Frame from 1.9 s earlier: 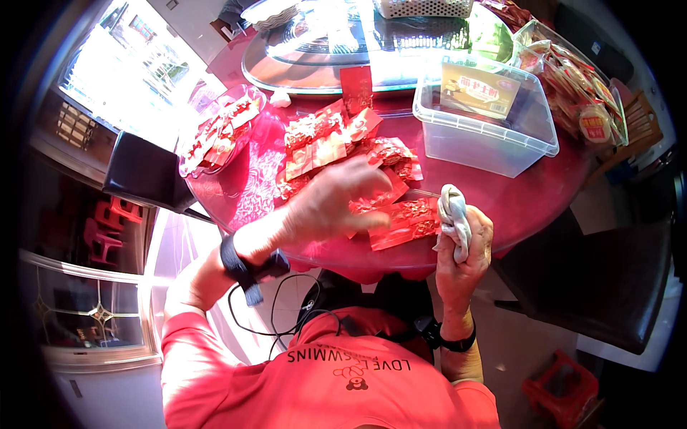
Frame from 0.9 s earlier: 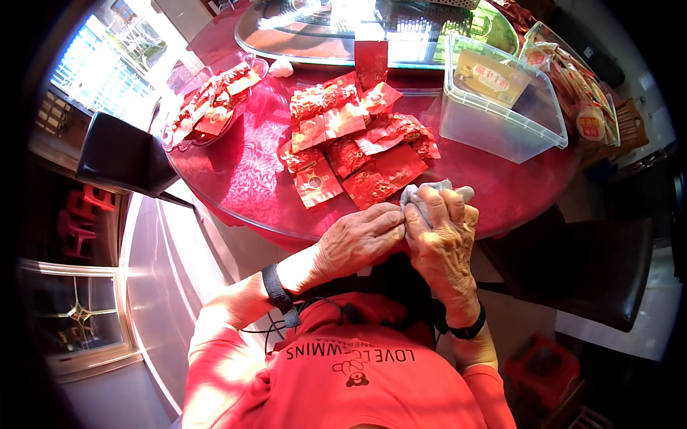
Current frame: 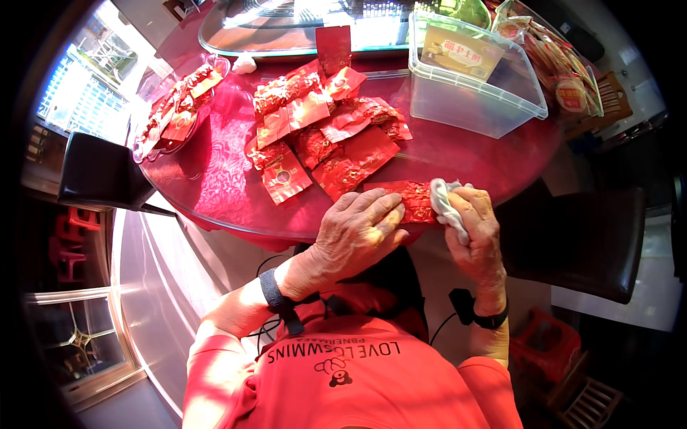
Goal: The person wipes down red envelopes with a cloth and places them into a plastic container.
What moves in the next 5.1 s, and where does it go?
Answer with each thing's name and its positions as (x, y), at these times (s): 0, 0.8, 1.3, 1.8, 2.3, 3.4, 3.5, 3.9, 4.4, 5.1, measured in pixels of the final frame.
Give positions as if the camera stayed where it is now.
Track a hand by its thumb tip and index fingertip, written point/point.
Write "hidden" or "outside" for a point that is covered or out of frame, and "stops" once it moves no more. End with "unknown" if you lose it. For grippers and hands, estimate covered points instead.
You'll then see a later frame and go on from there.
white-grey cloth: (448, 206) (454, 238) (436, 192) (448, 223) (409, 187) (476, 185) (431, 186) (460, 184) (412, 215) (420, 187)
red foil envelope with gold emblem: (406, 202) (408, 210) (410, 205) (415, 201) (408, 223) (416, 190) (408, 202) (418, 196) (425, 186) (406, 201)
left hand: (400, 234)/(403, 209) (396, 234)/(397, 213) (400, 232)/(404, 213) (407, 245)/(420, 219) (386, 239)/(403, 220) (400, 197)/(385, 182) (400, 194)/(384, 185) (393, 188)/(382, 189) (391, 188)/(388, 195) (395, 194)/(395, 195)
right hand: (447, 222)/(446, 198) (456, 256)/(450, 239) (433, 202)/(433, 178) (449, 234)/(448, 216) (410, 201)/(406, 178) (465, 200)/(474, 168) (439, 206)/(442, 173) (458, 197)/(463, 173) (414, 239)/(407, 215) (421, 201)/(418, 168)

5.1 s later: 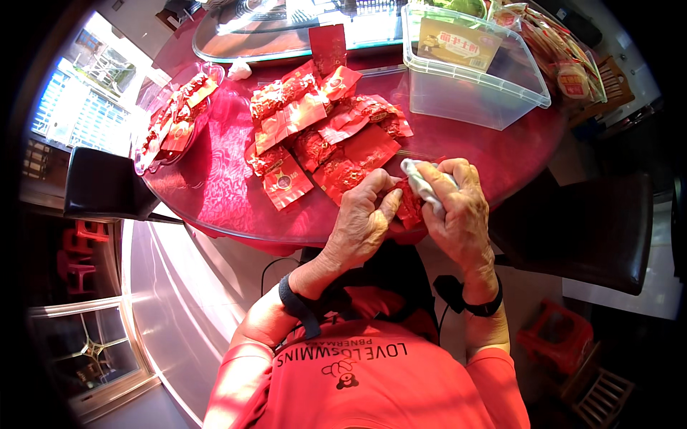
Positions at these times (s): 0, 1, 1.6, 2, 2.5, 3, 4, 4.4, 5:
white-grey cloth: (423, 184) (424, 199) (433, 223) (410, 212) (406, 198) (463, 188) (434, 181) (476, 174) (478, 188)
red foil envelope with gold emblem: (410, 199) (406, 196) (398, 168) (401, 166) (397, 165) (417, 189) (413, 197) (433, 199) (427, 190)
left hand: (398, 193)/(398, 193) (402, 192)/(406, 177) (388, 163)/(401, 151) (390, 168)/(407, 155) (389, 169)/(407, 160) (413, 185)/(428, 168) (418, 206)/(409, 169) (419, 220)/(421, 209) (410, 211)/(419, 202)
right hand: (425, 198)/(420, 164) (421, 215)/(425, 193) (426, 244)/(425, 222) (404, 231)/(401, 213) (408, 215)/(406, 185) (452, 203)/(456, 172) (435, 198)/(433, 168) (468, 185)/(470, 158) (476, 200)/(476, 173)

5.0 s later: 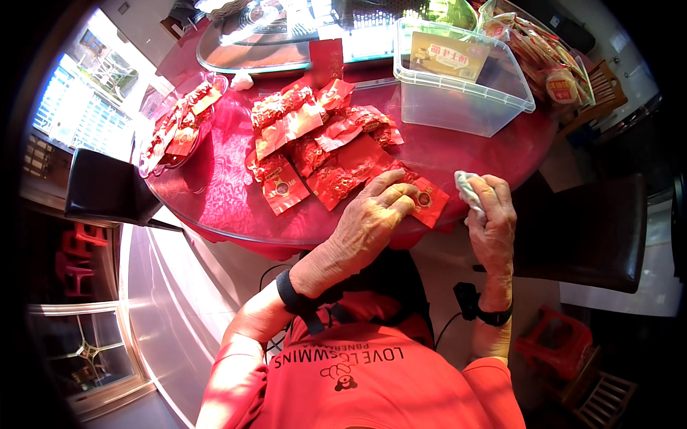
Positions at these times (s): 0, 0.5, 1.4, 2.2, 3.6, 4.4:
white-grey cloth: (468, 193) (441, 205) (471, 192) (456, 180) (454, 177) (450, 176)
red foil envelope with gold emblem: (419, 196) (417, 184) (436, 201) (439, 205) (430, 199) (407, 186)
left hand: (402, 216)/(411, 208) (421, 243)/(427, 208) (417, 238)/(421, 229) (417, 234)/(423, 224) (410, 224)/(418, 216) (393, 185)/(386, 189)
right hand: (466, 205)/(465, 179) (439, 221)/(437, 197) (474, 203)/(471, 177) (465, 186)/(460, 167) (462, 186)/(455, 164) (449, 187)/(450, 164)

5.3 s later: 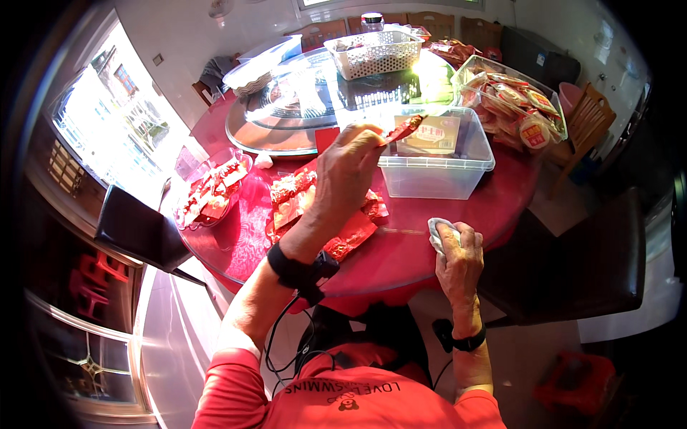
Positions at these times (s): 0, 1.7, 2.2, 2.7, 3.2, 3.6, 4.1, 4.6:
white-grey cloth: (439, 233) (432, 246) (433, 246) (435, 248) (437, 247) (438, 246) (439, 247) (443, 244)
red foil envelope with gold emblem: (401, 130) (418, 165) (436, 167) (436, 167) (446, 163) (431, 165) (412, 167) (421, 166)
clear plastic container with yellow label: (433, 152) (431, 153) (428, 157) (428, 157) (439, 150) (437, 163) (408, 165) (427, 164)
left hand: (379, 148)/(379, 143) (431, 179)/(409, 165) (431, 166)/(419, 158) (402, 183)/(397, 155) (410, 143)/(399, 133) (415, 174)/(410, 161) (362, 226)/(350, 190) (382, 185)/(376, 164)
right hand: (440, 246)/(439, 225) (429, 257)/(432, 237) (429, 258)/(433, 240) (430, 259)/(434, 240) (431, 257)/(435, 239) (432, 256)/(436, 239) (434, 255)/(438, 238) (442, 255)/(443, 237)

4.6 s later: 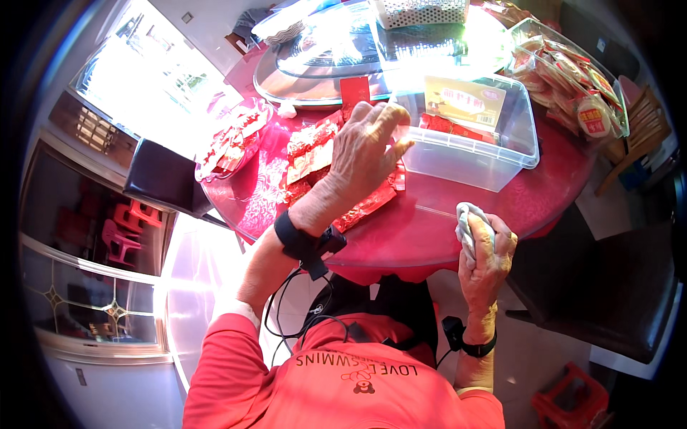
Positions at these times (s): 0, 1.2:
red foil envelope with gold emblem: (456, 130) (439, 116)
red foil envelope: (367, 203) (351, 185)
left hand: (407, 146)/(401, 121) (334, 207)/(335, 195)

